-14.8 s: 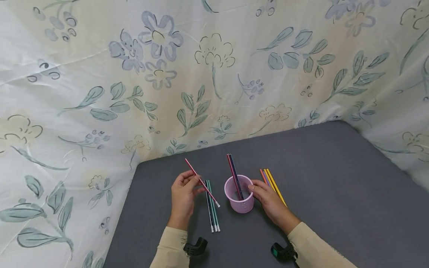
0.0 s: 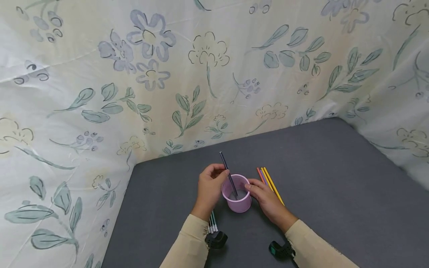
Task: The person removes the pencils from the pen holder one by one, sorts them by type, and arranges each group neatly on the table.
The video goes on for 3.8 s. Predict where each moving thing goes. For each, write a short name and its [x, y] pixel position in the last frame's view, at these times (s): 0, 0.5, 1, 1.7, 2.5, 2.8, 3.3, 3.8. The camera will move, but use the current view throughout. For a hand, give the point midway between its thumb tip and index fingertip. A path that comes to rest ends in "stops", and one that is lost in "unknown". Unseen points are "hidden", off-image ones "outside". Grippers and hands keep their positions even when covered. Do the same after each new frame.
dark blue pencil: [229, 175] [225, 170] [222, 170] [217, 171] [208, 181] [203, 185] [198, 191] [196, 201]
left hand: [229, 169] [224, 167] [220, 164] [212, 162] [203, 171] [200, 175] [195, 181] [194, 190]

